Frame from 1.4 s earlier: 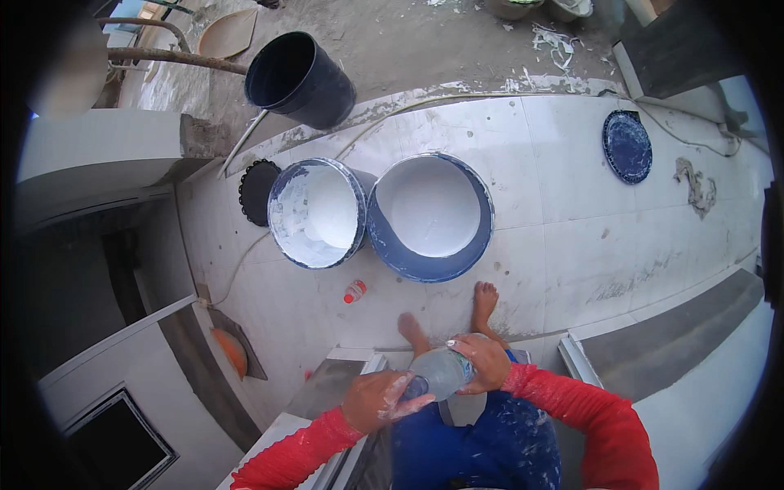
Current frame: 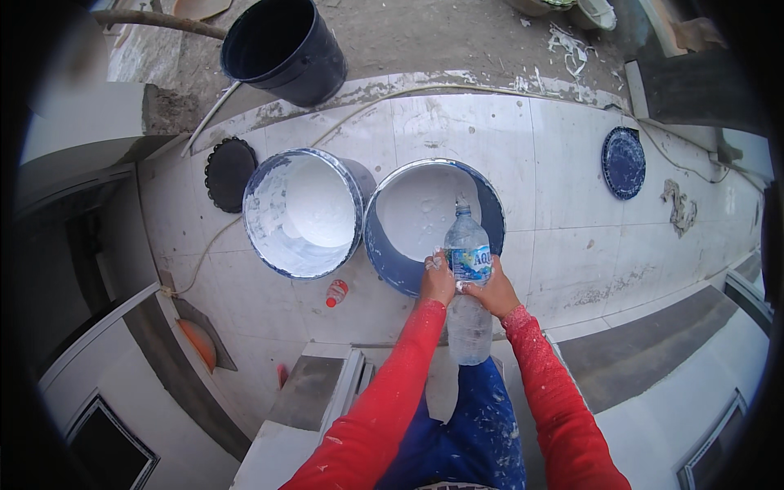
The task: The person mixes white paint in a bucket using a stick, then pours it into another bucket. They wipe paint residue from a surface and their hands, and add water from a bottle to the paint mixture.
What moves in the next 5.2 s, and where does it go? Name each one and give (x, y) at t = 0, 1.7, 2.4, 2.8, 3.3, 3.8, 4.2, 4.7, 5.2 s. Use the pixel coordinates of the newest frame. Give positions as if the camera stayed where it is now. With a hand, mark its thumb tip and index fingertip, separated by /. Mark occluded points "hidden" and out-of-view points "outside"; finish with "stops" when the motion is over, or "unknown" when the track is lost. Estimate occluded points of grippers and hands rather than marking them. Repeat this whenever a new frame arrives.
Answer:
clear plastic water bottle: (468, 282) (450, 256) (436, 258) (435, 262) (441, 257) (462, 254) (469, 262) (453, 251) (432, 264)
left hand: (443, 259)/(439, 250) (411, 232)/(415, 232) (392, 238)/(403, 241) (390, 245)/(406, 245) (396, 234)/(411, 237) (430, 218)/(432, 230) (445, 223)/(442, 238) (417, 219)/(424, 231) (389, 244)/(406, 248)
right hand: (463, 288)/(483, 260) (438, 256)/(456, 229) (422, 261)/(440, 225) (422, 266)/(442, 224) (427, 257)/(446, 224) (452, 249)/(473, 226) (462, 255)/(482, 240) (442, 246)/(465, 223) (418, 265)/(441, 232)

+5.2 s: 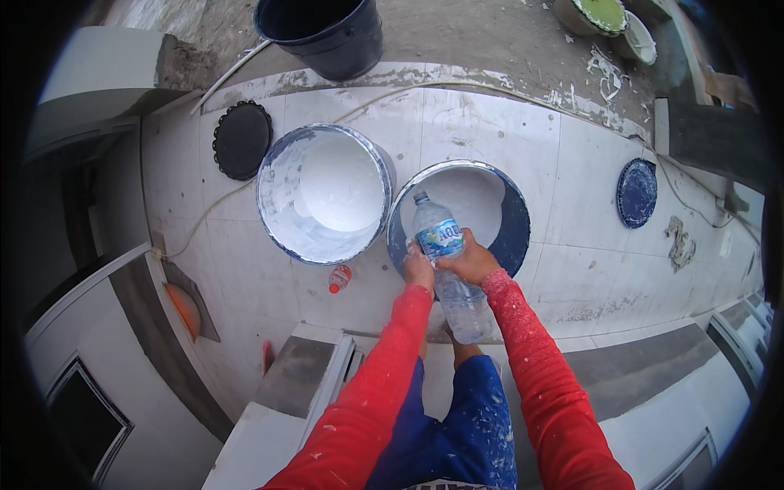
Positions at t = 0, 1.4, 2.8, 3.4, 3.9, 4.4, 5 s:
clear plastic water bottle: (450, 265) (491, 267) (455, 267) (462, 263) (488, 254) (498, 269) (456, 272)
left hand: (408, 238)/(422, 244) (476, 226)/(465, 238) (411, 249)/(424, 248) (415, 245)/(431, 246) (443, 219)/(451, 229) (467, 229)/(465, 244) (418, 254)/(433, 255)
right hand: (439, 265)/(463, 234) (490, 259)/(506, 251) (442, 268)/(468, 229) (449, 262)/(475, 223) (476, 241)/(502, 219) (494, 257)/(517, 246) (448, 269)/(472, 240)

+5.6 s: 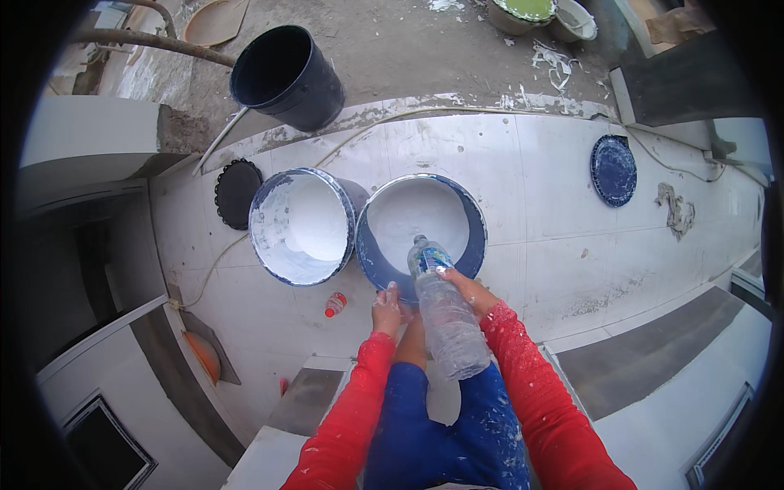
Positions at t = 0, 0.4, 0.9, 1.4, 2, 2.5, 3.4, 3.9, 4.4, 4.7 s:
clear plastic water bottle: (445, 306) (461, 314) (456, 334) (439, 353) (480, 368) (493, 399) (434, 446) (433, 390) (581, 397) (633, 295)
small blue bottle cap: hidden hidden hidden hidden hidden hidden (335, 479) (375, 440) (612, 428) (669, 297)
left hand: (393, 285)/(399, 294) (405, 314)/(404, 315) (391, 315)/(387, 314) (384, 287)/(391, 295) (411, 320)/(411, 326) (433, 372)/(431, 378) (325, 458)/(331, 456) (388, 418)/(381, 410) (598, 412)/(608, 389) (612, 339)/(603, 308)
right hand: (442, 266)/(431, 279) (475, 280)/(444, 290) (475, 299)/(439, 308) (447, 330)/(434, 326) (472, 382)/(463, 342) (485, 417)/(480, 377) (510, 465)/(502, 445) (557, 408)/(548, 394) (573, 419)/(611, 388) (642, 303)/(657, 280)

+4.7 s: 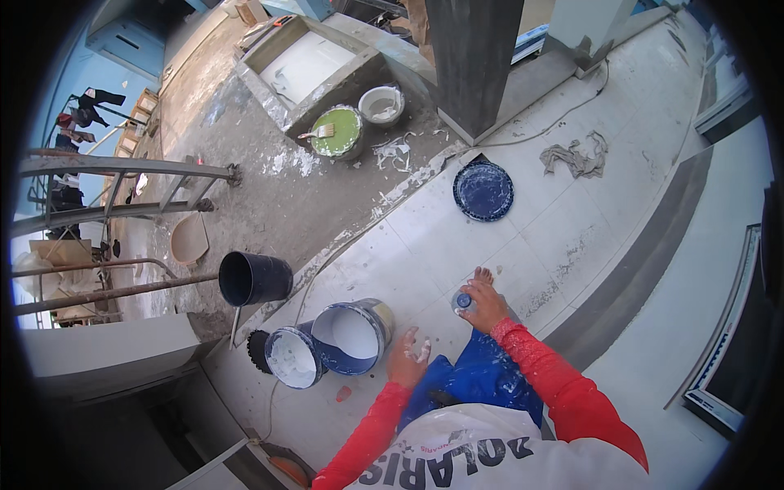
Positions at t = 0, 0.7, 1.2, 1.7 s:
clear plastic water bottle: (467, 305) (539, 219) stops
blue paint-stained bucket lid: (483, 191) (483, 191) (484, 193) (457, 206)
small blue bottle cap: (463, 300) (554, 216) stops
left hand: (426, 350)/(411, 336) (438, 261)/(431, 261) (461, 215)/(459, 217) (459, 229)/(457, 227)
right hand: (462, 311)/(465, 289) (547, 218)/(558, 214) (549, 233)/(562, 224) (496, 265)/(500, 257)

